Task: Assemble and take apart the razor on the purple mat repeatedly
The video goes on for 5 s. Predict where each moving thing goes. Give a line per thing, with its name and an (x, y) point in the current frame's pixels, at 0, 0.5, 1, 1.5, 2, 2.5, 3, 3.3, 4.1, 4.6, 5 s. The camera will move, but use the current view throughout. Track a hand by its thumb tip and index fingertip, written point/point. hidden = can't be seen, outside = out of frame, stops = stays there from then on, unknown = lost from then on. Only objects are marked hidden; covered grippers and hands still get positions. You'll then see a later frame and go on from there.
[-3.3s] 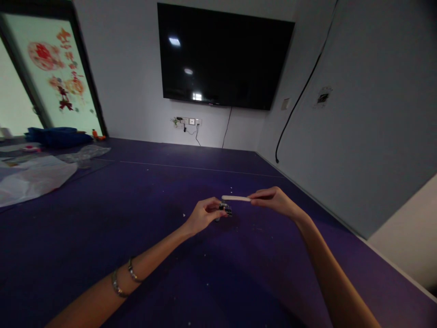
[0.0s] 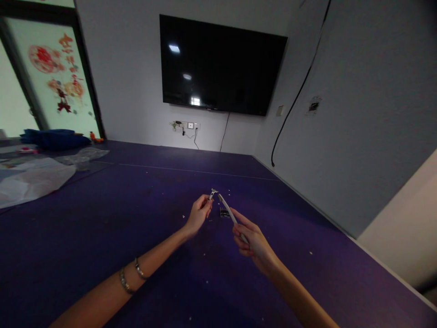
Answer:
white toothbrush: (231, 215) (233, 218) (232, 214) (231, 219) (231, 216) (229, 216) (230, 217) (227, 221) (240, 188) (232, 200) (232, 201)
left hand: (214, 200)/(214, 202) (215, 201)/(214, 203) (216, 202)/(216, 205) (217, 202)/(216, 204) (217, 202)/(217, 205) (218, 203)/(217, 204) (220, 204)/(219, 205) (218, 202)/(217, 202) (210, 195)/(216, 200) (212, 199)/(212, 211) (214, 200)/(213, 213)
right hand: (234, 223)/(231, 208) (234, 227)/(232, 209) (231, 228)/(231, 208) (231, 229)/(231, 209) (229, 228)/(230, 209) (229, 227)/(230, 208) (228, 228)/(231, 208) (226, 232)/(228, 212) (240, 188)/(238, 192) (233, 196)/(238, 212) (234, 198)/(238, 212)

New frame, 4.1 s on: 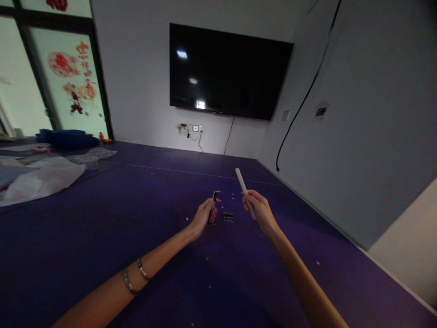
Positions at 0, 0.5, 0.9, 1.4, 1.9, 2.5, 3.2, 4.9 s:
black and silver razor handle: (212, 207) (215, 205) (216, 207) (217, 208) (220, 210) (219, 215) (216, 207) (219, 207)
white toothbrush: (245, 192) (236, 204) (236, 205) (235, 205) (234, 211) (234, 209) (238, 206) (221, 222)
left hand: (215, 198)/(220, 203) (217, 202)/(216, 214) (218, 203)/(217, 216) (219, 205)/(217, 217) (221, 206)/(220, 221) (220, 209)/(217, 223) (216, 200)/(214, 216) (217, 204)/(215, 222)
right hand: (245, 192)/(242, 196) (238, 200)/(242, 216) (238, 202)/(242, 216) (238, 203)/(240, 218) (238, 206)/(239, 220) (237, 206)/(237, 221) (241, 204)/(240, 218) (221, 215)/(216, 226)

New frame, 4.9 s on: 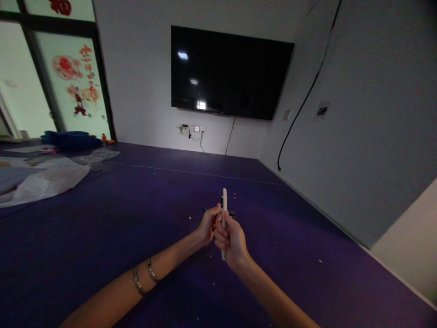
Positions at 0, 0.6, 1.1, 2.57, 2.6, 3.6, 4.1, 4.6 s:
black and silver razor handle: (221, 207) (217, 200) (219, 203) (210, 200) (211, 200) (216, 208) (218, 209) (217, 214)
white toothbrush: (224, 221) (222, 228) (226, 220) (249, 192) (250, 191) (237, 205) (242, 205) (243, 204)
left hand: (219, 203)/(217, 221) (218, 197)/(217, 211) (219, 200)/(217, 216) (215, 197)/(216, 200) (216, 197)/(216, 199) (220, 209)/(225, 208) stops
right hand: (224, 214)/(219, 225) (224, 216)/(220, 229) (226, 212)/(221, 223) (248, 188)/(245, 190) (249, 187)/(244, 189) (240, 207)/(230, 202) (243, 208)/(234, 204) (245, 207)/(236, 200)

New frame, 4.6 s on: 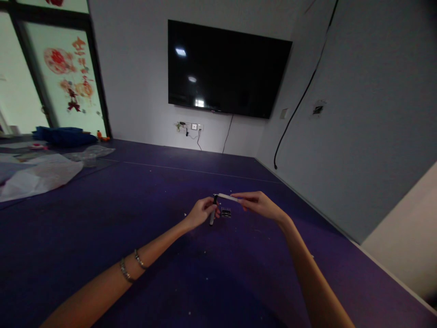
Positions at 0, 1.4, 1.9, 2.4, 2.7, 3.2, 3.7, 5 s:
black and silver razor handle: (213, 210) (216, 224) stops
white toothbrush: (238, 200) (233, 204) (232, 207) (233, 207) (234, 207) (235, 207) (234, 210) (235, 202)
left hand: (219, 205)/(219, 207) (222, 219)/(219, 219) (222, 220)/(219, 219) stops
right hand: (240, 202)/(232, 196) (231, 206)/(225, 202) (231, 209)/(224, 204) (232, 209)/(226, 206) (233, 209)/(228, 206) (234, 209)/(228, 206) (233, 211)/(227, 208) (234, 203)/(230, 200)

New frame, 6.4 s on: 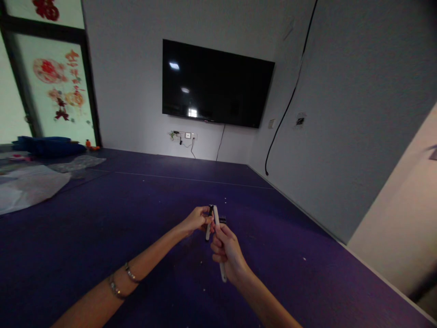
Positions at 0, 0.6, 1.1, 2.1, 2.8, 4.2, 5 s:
black and silver razor handle: (209, 224) (203, 214) (202, 216) (203, 217) (202, 219) (202, 221) (209, 224)
white toothbrush: (220, 242) (228, 231) (226, 223) (213, 235) stops
black razor blade cartridge: (222, 220) (222, 220) (222, 220) (222, 220) (221, 219) (218, 208) (212, 204)
left hand: (217, 218)/(214, 216) (209, 209)/(207, 208) (209, 212)/(207, 210) (210, 213)/(208, 211) (208, 216)/(207, 214) (212, 219)/(206, 218) (218, 228)/(210, 222)
right hand: (215, 224)/(216, 229) (227, 219)/(222, 221) (222, 215)/(221, 217) (215, 226)/(217, 228) (226, 216)/(223, 215) (225, 211)/(218, 210) (218, 207)/(212, 207)

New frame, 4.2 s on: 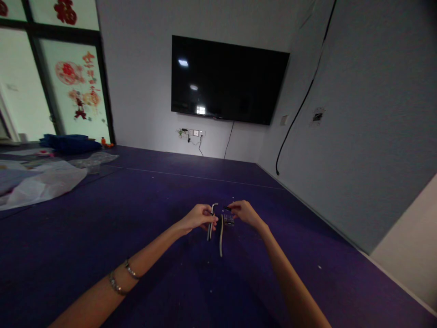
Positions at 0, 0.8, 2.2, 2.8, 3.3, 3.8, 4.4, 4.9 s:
black and silver razor handle: (210, 221) (217, 224) (218, 227) (218, 228) (218, 229) (219, 230) (219, 231) (217, 222)
left hand: (220, 220)/(215, 218) (226, 229)/(218, 222) (227, 230)/(221, 225) (229, 231)/(222, 227) (229, 229)/(224, 228) (229, 230)/(222, 230) (229, 230)/(222, 231) (227, 221)/(218, 219)

